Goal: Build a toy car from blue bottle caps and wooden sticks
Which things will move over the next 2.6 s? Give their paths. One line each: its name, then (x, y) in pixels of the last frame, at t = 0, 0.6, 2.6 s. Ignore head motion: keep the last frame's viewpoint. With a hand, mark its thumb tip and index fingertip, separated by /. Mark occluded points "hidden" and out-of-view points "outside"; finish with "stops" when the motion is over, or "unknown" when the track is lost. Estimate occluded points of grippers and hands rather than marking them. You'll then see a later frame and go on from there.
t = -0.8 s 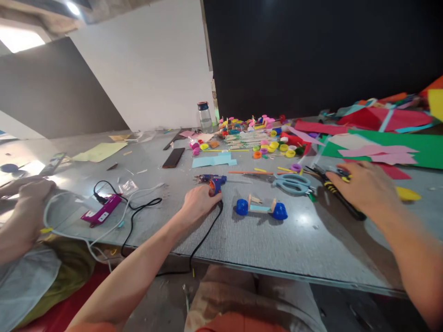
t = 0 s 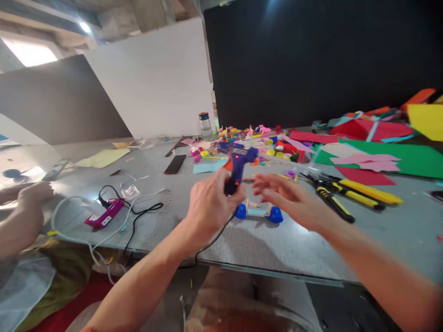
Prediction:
blue hot glue gun: (237, 160) (318, 175) hidden
small wooden stick assembly: (254, 204) (254, 204) (259, 176)
left hand: (237, 185)/(229, 188) (242, 191)/(245, 192) (261, 177)/(264, 175)
right hand: (265, 188)/(255, 181) (319, 182)/(298, 184) unknown

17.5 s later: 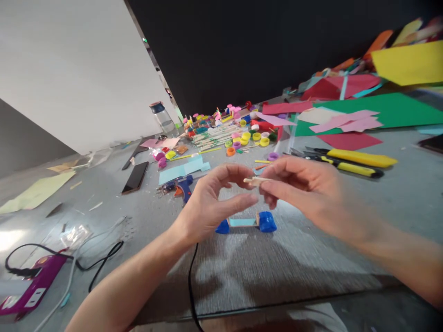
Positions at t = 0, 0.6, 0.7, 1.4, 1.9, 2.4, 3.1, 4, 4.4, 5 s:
small wooden stick assembly: (255, 181) (287, 197) (285, 199) (273, 211) (271, 212) (271, 209) (267, 210) stops
left hand: (256, 197)/(252, 175) (258, 220)/(261, 194) (256, 221)/(260, 200) (259, 216)/(262, 212) (260, 216)/(263, 212) (258, 213)/(263, 212) (263, 214)/(262, 212) stops
right hand: (259, 183)/(262, 189) (295, 195)/(292, 195) unknown

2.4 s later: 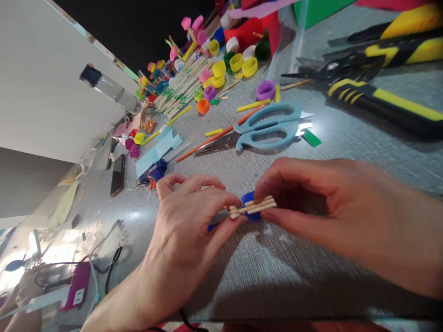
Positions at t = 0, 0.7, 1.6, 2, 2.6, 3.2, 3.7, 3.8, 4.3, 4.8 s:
right hand: (260, 209)/(258, 210) (264, 205)/(265, 214) (262, 204)/(265, 217) (266, 203)/(266, 215) (265, 201)/(266, 215) (262, 199)/(264, 210) stops

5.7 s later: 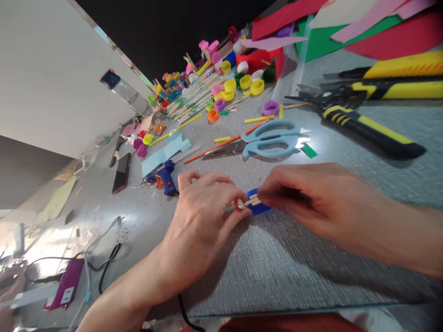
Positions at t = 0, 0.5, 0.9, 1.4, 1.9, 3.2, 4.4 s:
right hand: (270, 197)/(268, 207) (270, 197)/(268, 206) (269, 197)/(269, 205) (264, 202)/(263, 199) (268, 198)/(268, 202) stops

